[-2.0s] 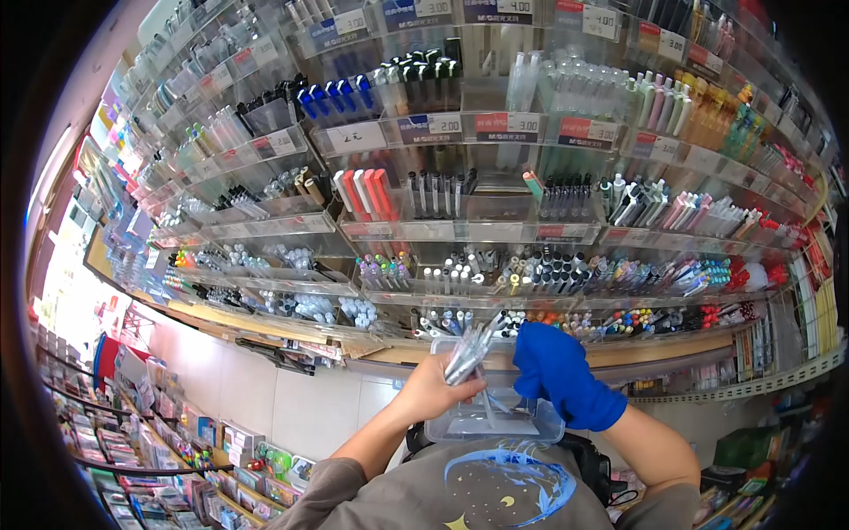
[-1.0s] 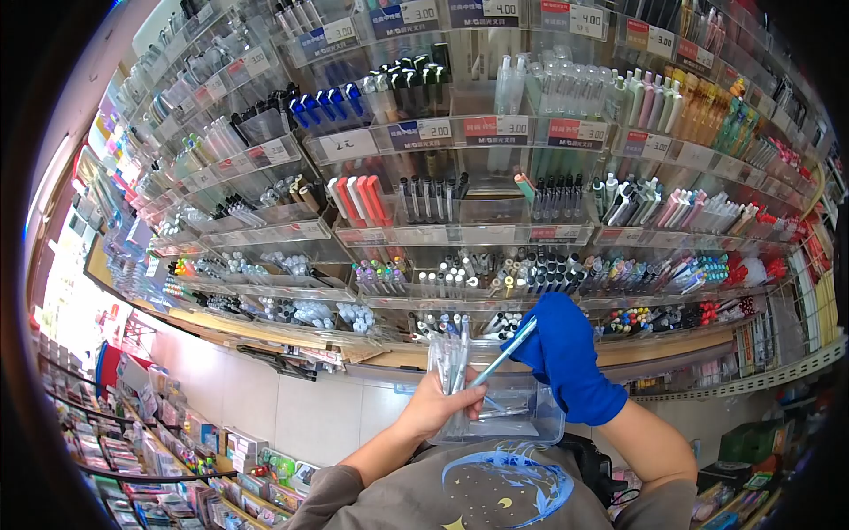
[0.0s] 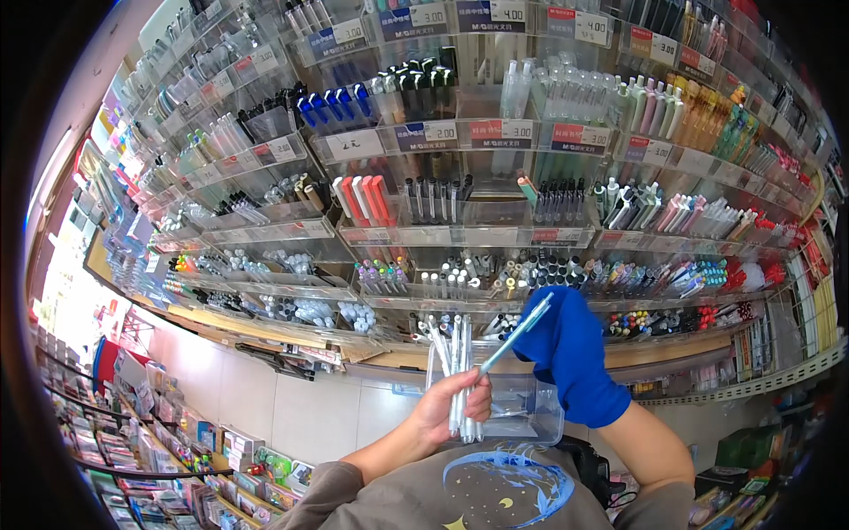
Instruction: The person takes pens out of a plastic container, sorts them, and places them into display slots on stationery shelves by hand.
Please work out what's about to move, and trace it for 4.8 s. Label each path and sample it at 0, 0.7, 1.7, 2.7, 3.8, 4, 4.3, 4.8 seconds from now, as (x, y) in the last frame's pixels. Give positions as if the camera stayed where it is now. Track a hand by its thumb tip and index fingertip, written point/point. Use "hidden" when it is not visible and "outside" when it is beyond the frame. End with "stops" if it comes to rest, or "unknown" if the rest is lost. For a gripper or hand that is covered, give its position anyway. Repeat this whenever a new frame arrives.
bunch of translucent pens: (459, 375) (475, 369) (418, 334) (392, 334) (379, 331) (413, 334) (480, 376) (445, 368)
teal pen: (513, 338) (518, 344) (467, 358) (448, 357) (440, 351) (457, 381) hidden hidden
left hand: (472, 370)/(485, 384) (511, 388)/(504, 389) (458, 341)/(455, 333) (424, 344)/(424, 329) (408, 330)/(409, 325) (448, 358)/(447, 354) (499, 406)/(496, 397) (461, 371)/(469, 373)
right hand: (561, 296)/(540, 311) (534, 310)/(511, 332) (485, 387)/(489, 397) (486, 377)/(492, 400) (506, 391)/(512, 393) (510, 363)/(509, 375) (507, 355)/(497, 354) (542, 312)/(543, 322)

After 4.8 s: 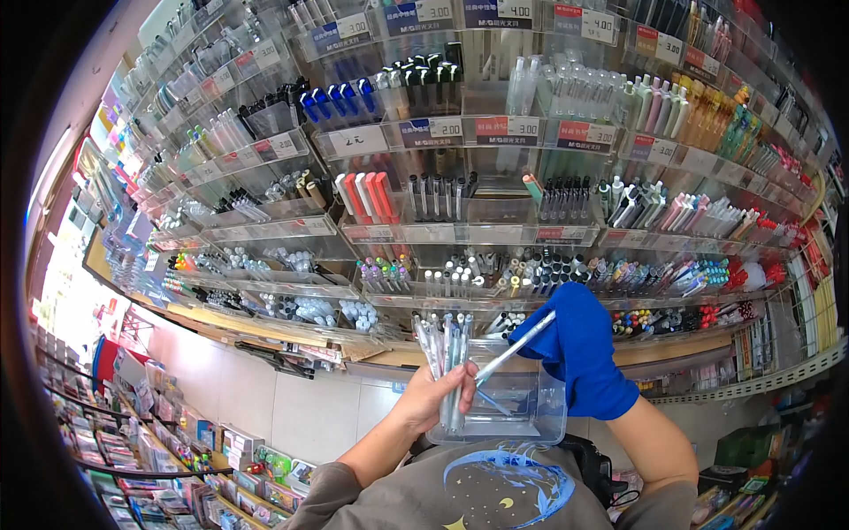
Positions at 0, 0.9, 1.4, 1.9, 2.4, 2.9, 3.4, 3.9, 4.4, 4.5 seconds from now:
bunch of translucent pens: (448, 367) (462, 371) (471, 378) (442, 349) (360, 326) (397, 340) (381, 335) (475, 363) (458, 353) (456, 355)
white pen: (513, 348) (525, 326) (524, 352) (521, 315) (436, 350) (451, 362) (442, 379) (505, 402) stops
left hand: (465, 370)/(473, 372) (497, 385)/(491, 376) (500, 387)/(502, 386) (476, 360)/(474, 358) (379, 321)/(382, 319) (426, 346)/(427, 338) (412, 345)/(411, 338) (494, 391)/(494, 380) (487, 373)/(487, 369) (485, 373)/(487, 369)
right hand: (546, 310)/(547, 320) (498, 378)/(504, 371) (546, 293)/(529, 309) (501, 367)/(497, 362) (505, 388)/(512, 388) (489, 378)/(497, 403) (518, 367)/(519, 385) (498, 344)/(485, 345) (501, 347)/(492, 352) (518, 327)/(501, 333)

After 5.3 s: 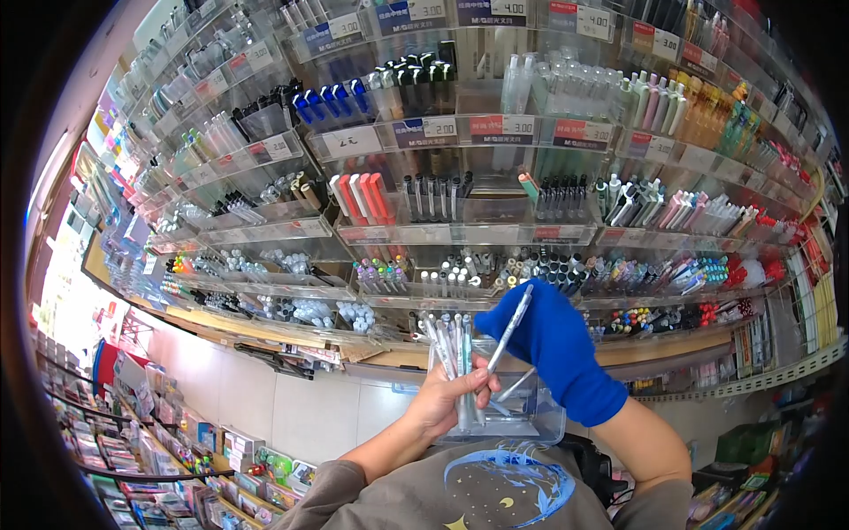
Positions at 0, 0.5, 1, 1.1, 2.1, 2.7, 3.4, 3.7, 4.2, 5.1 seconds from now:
bunch of translucent pens: (456, 363) (461, 364) (433, 347) (453, 351) (356, 313) (396, 336) (363, 330) (433, 344) (475, 366) (457, 360)
white pen: (509, 330) (517, 348) (515, 316) (499, 325) (430, 332) (451, 344) (434, 342) (465, 386) hidden hidden
left hand: (482, 372)/(486, 367) (499, 380)/(499, 374) (470, 350)/(473, 334) (487, 363)/(486, 336) (381, 306)/(385, 300) (428, 332)/(430, 317) (394, 326)/(397, 312) (460, 366)/(463, 363) (499, 389)/(501, 382) (496, 374)/(487, 371)
right hand: (524, 299)/(503, 316) (521, 314)/(504, 326) (498, 358)/(493, 349) (489, 356)/(480, 351) (503, 370)/(507, 379) (491, 370)/(498, 393) (493, 370)/(495, 389) (505, 337)/(502, 357) (496, 352)/(490, 349) (499, 351)/(499, 341)

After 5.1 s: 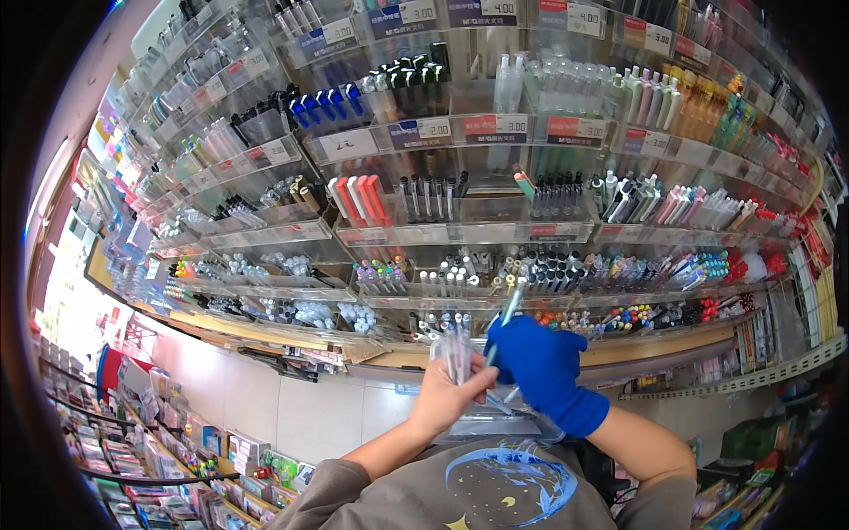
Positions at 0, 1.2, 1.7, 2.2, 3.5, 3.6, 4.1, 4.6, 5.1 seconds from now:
bunch of translucent pens: (456, 359) (344, 316) (369, 330) (394, 331) (455, 357) (456, 357) (467, 370) (449, 358) (381, 320)
teal pen: (504, 323) (408, 330) (432, 348) (451, 353) (501, 394) stops
white pen: hidden hidden hidden hidden (506, 348) (510, 344) (504, 356) (501, 318) (451, 351)
left hand: (496, 372)/(487, 369) (361, 302)/(370, 302) (395, 318)/(394, 326) (429, 331)/(430, 332) (484, 371)/(487, 366) (486, 379)/(485, 371) (493, 383)/(495, 384) (490, 371)/(481, 370) (422, 320)/(426, 325)
right hand: (498, 349)/(499, 339) (496, 368)/(502, 392) (486, 380)/(492, 389) (484, 375)/(487, 391) (527, 323)/(523, 319) (526, 323)/(523, 321) (508, 334)/(507, 341) (490, 366)/(489, 362) (483, 376)/(487, 395)

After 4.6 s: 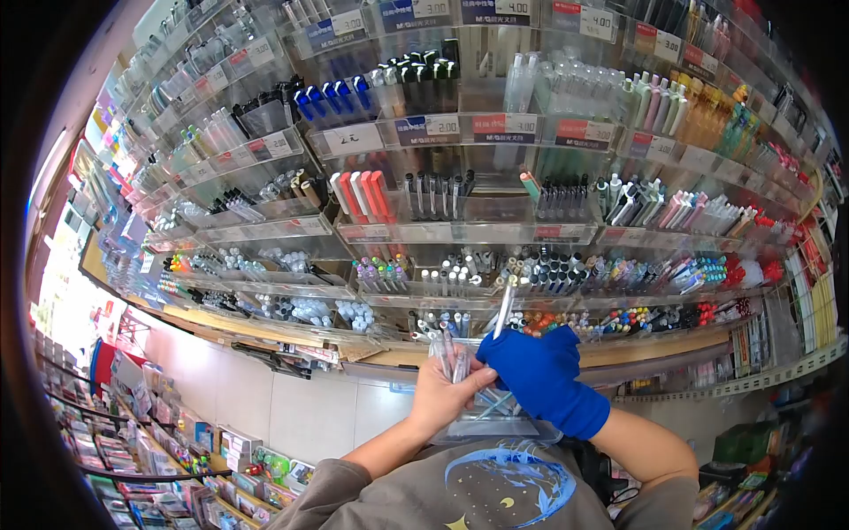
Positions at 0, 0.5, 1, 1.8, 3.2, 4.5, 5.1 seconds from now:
bunch of translucent pens: (450, 358) (382, 319) (390, 325) (379, 323) (458, 352) (420, 339) (394, 327)
white pen: (503, 318) (452, 351) (453, 348) (447, 352) hidden hidden hidden
white pen: hidden hidden hidden hidden (511, 345) (465, 355) (453, 351)
left hand: (491, 371)/(482, 370) (424, 320)/(428, 325) (430, 328)/(436, 327) (418, 326)/(414, 335) (485, 374)/(484, 379) (455, 337)/(458, 339) (429, 323)/(430, 332)
right hand: (492, 366)/(490, 363) (485, 377)/(488, 396) (483, 368)/(486, 393) (487, 375)/(484, 391) (545, 306)/(536, 313) (486, 382)/(490, 380) (485, 375)/(489, 384)

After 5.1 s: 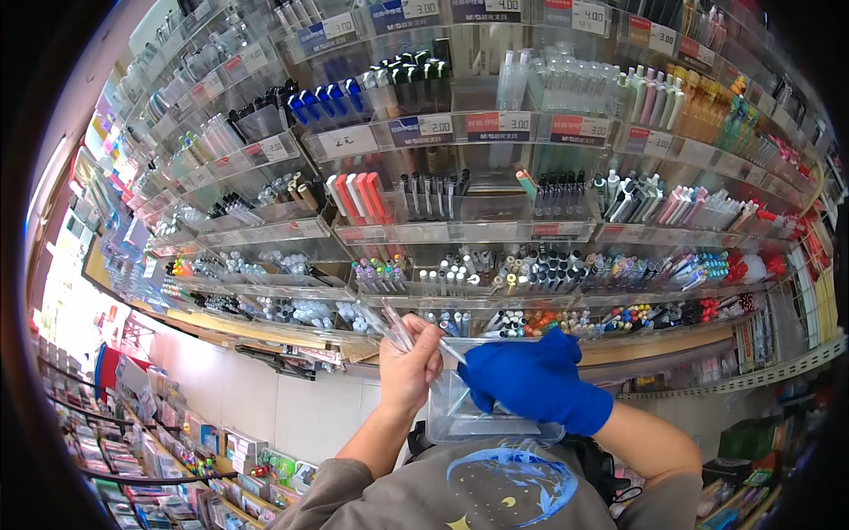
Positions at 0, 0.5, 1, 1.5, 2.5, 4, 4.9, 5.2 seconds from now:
bunch of translucent pens: (393, 327) (380, 324) (334, 316) (333, 322) (459, 354) (331, 317) (407, 328) (330, 310)
white pen: (452, 351) (460, 357) (422, 340) (421, 344) hidden hidden hidden hidden
pink pen: hidden hidden hidden hidden (515, 345) (405, 333) (457, 353) (410, 335)
left hand: (427, 323)/(428, 333) (411, 319)/(419, 326) (362, 308)/(375, 313) (369, 315)/(380, 318) (490, 376)/(491, 382) (364, 298)/(376, 311) (441, 328)/(440, 336) (359, 299)/(366, 317)
right hand: (484, 375)/(489, 384) (487, 351)/(481, 378) (501, 357)/(499, 380) (514, 368)/(522, 366) (531, 314)/(533, 317) (506, 379)/(505, 386) (475, 376)/(480, 389) (503, 378)/(500, 378)

